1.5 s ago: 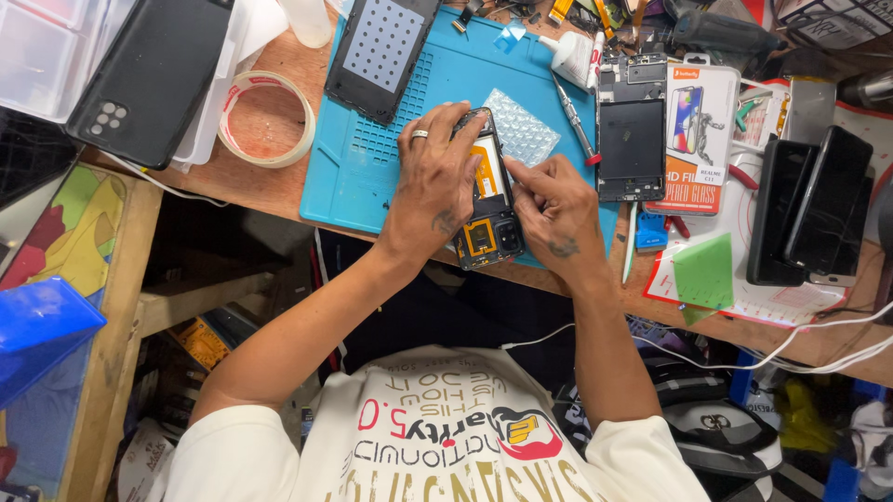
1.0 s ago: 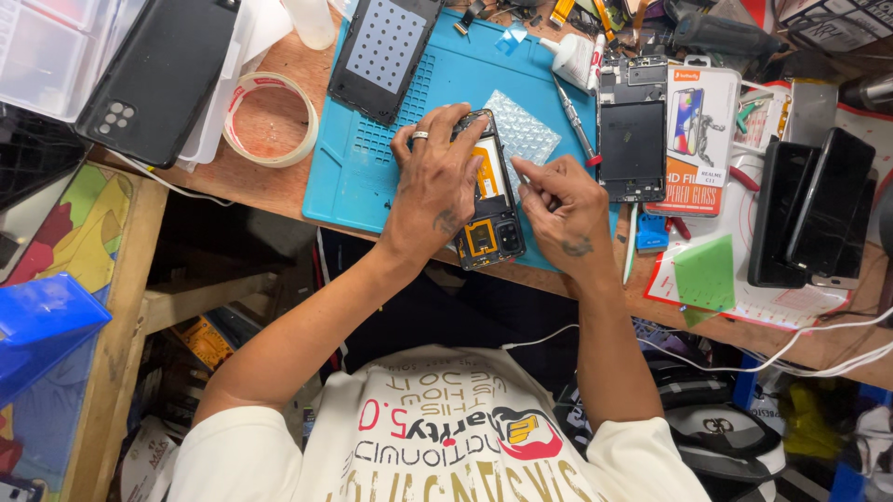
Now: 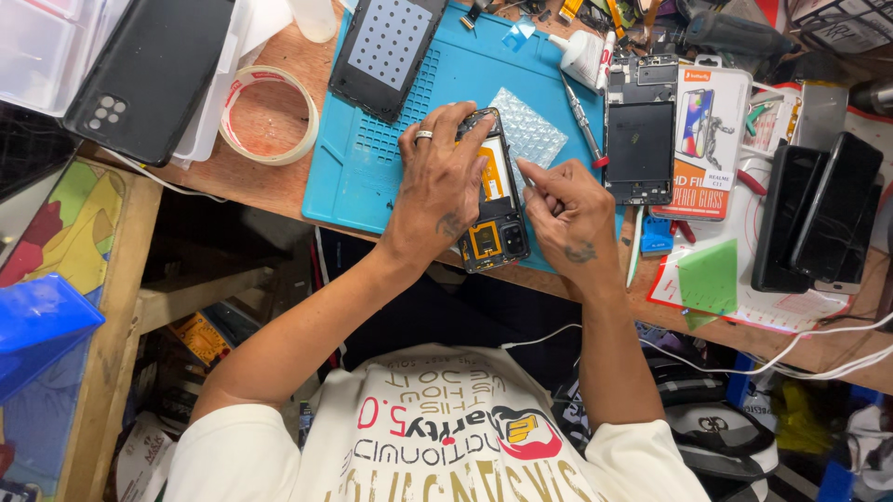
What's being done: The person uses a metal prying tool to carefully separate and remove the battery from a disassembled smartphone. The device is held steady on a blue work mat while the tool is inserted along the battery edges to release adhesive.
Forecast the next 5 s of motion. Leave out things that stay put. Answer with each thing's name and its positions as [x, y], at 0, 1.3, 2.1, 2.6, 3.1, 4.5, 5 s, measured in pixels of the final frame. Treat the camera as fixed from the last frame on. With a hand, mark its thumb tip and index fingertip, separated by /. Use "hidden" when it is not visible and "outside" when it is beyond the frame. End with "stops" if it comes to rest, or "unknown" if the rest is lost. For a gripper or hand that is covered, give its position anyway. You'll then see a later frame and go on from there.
left hand: [480, 164]/[487, 118] [486, 154]/[493, 120] [521, 144]/[509, 146] [517, 127]/[507, 134] [524, 120]/[522, 128] [538, 111]/[538, 113] [448, 254]/[453, 252]

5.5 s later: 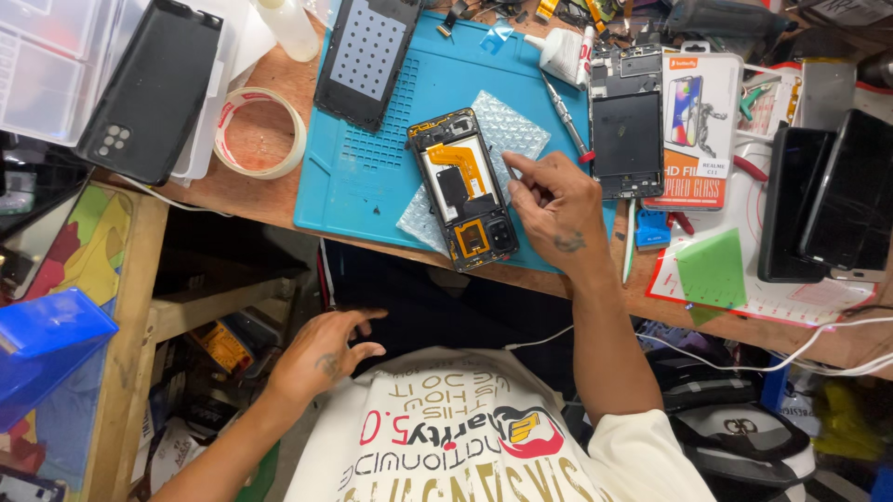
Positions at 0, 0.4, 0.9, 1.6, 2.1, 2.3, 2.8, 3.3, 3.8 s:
thin metal prying tool: [525, 180] [514, 181] [510, 182] [507, 174] [505, 184] [510, 201] [512, 172] [511, 176] [512, 168]
left hand: [387, 348]/[379, 316] [438, 180]/[440, 143] [455, 149]/[446, 111] [456, 150]/[447, 110] [456, 153]/[449, 116] [456, 155]/[452, 118] stops
right hand: [511, 184]/[506, 151] [506, 187]/[496, 155] [506, 184]/[495, 156] [499, 172]/[487, 148] [497, 183]/[487, 157] [504, 201]/[496, 180] [507, 180]/[495, 149] [509, 181]/[494, 149] [504, 172]/[496, 139]

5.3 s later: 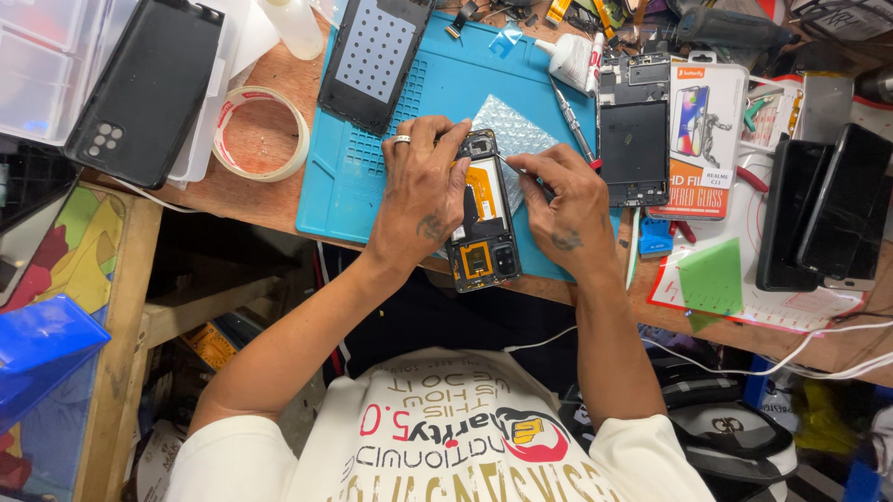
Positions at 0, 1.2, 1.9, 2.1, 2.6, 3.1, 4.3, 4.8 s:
thin metal prying tool: [532, 179] [530, 164] [509, 239] [535, 232] [523, 173] stops
left hand: [468, 166]/[465, 124] [472, 168]/[467, 124] [472, 228]/[453, 231] [408, 233]/[392, 246] [426, 237]/[424, 198] [480, 211]/[456, 146] [478, 216]/[458, 148] [473, 208]/[459, 144]
right hand: [521, 178]/[511, 158] [527, 163]/[515, 146] [500, 247]/[491, 233] [521, 237]/[513, 220] [514, 181]/[509, 157] [514, 183]/[502, 155] [520, 173]/[513, 149] [515, 178]/[507, 156]

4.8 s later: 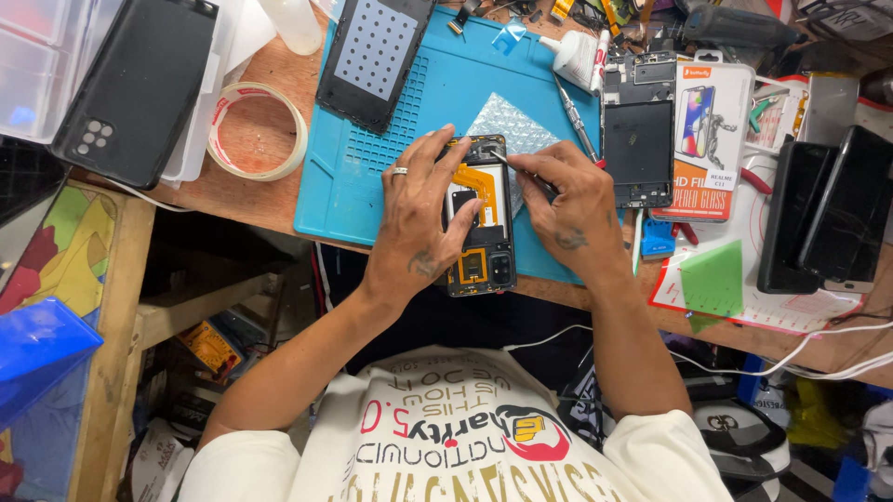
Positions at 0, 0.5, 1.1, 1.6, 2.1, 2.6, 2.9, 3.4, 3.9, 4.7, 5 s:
disassembled smartphone with orange flex cable: [476, 215] [478, 217] [460, 201] [443, 195] stops
thin metal prying tool: [529, 174] [545, 168] [553, 181] [550, 195] [553, 209] [547, 209] [543, 200] [547, 195] [549, 205] stops
left hand: [476, 208]/[463, 143] [522, 226]/[465, 140] [483, 231]/[468, 125] [491, 212]/[477, 126] [485, 216]/[481, 128] stops
right hand: [519, 178]/[511, 155] [543, 178]/[530, 149] [548, 185]/[532, 160] [541, 197]/[525, 169] [543, 209]/[527, 177] [539, 209]/[523, 173] [536, 204]/[518, 167] [534, 197]/[527, 166] [535, 208]/[530, 178] stops

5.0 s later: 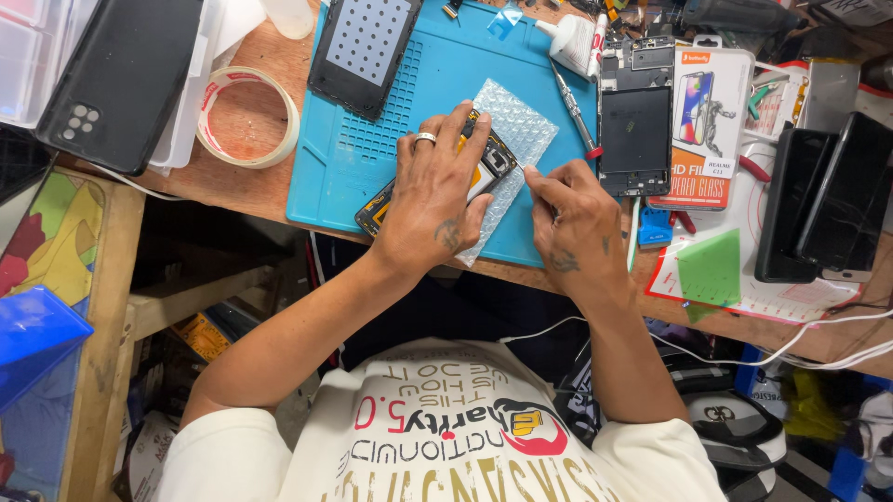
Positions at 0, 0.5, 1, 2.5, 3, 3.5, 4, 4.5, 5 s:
thin metal prying tool: [544, 198] [544, 196] [548, 187] [538, 194] [541, 177] [541, 172] [548, 184] [544, 180] [537, 167]
right hand: [531, 195]/[523, 172] [534, 193]/[523, 166] [542, 187]/[526, 159] [534, 199]/[516, 160] [545, 185]/[519, 156] [530, 172]/[519, 154] [539, 181]/[520, 152] [542, 179]/[518, 154] [549, 169]/[519, 151]

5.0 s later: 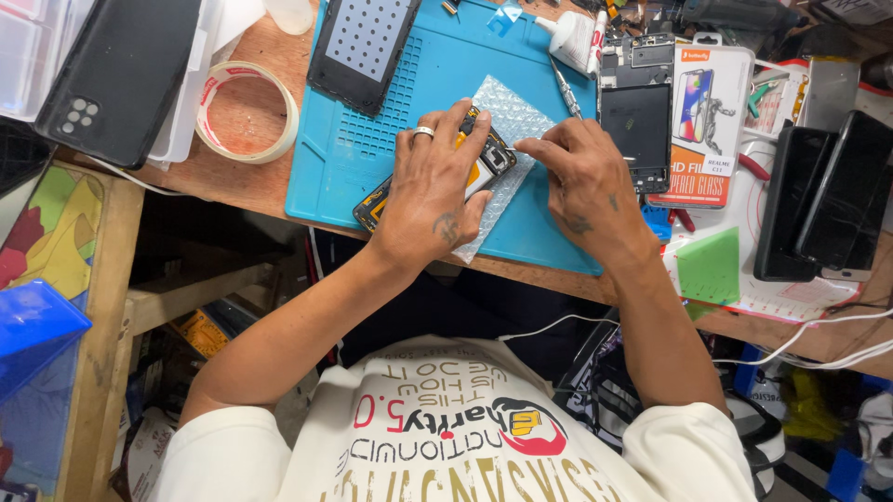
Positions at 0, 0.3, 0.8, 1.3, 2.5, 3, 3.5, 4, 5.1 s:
thin metal prying tool: [537, 160] [535, 156] [545, 154] [545, 153] [536, 181] [527, 177] [526, 175] [530, 177] [532, 182]
left hand: [482, 199]/[484, 115] [482, 202]/[485, 115] [484, 201]/[485, 114] [485, 201]/[486, 114] [474, 211]/[503, 138] [472, 210]/[492, 128] stops
right hand: [549, 163]/[519, 145] [547, 155]/[530, 142] [534, 154]/[533, 144] [544, 150]/[534, 139] [544, 184]/[523, 175] [553, 185]/[526, 171] [554, 180]/[522, 168] [537, 183]/[530, 172] [541, 192]/[536, 178]

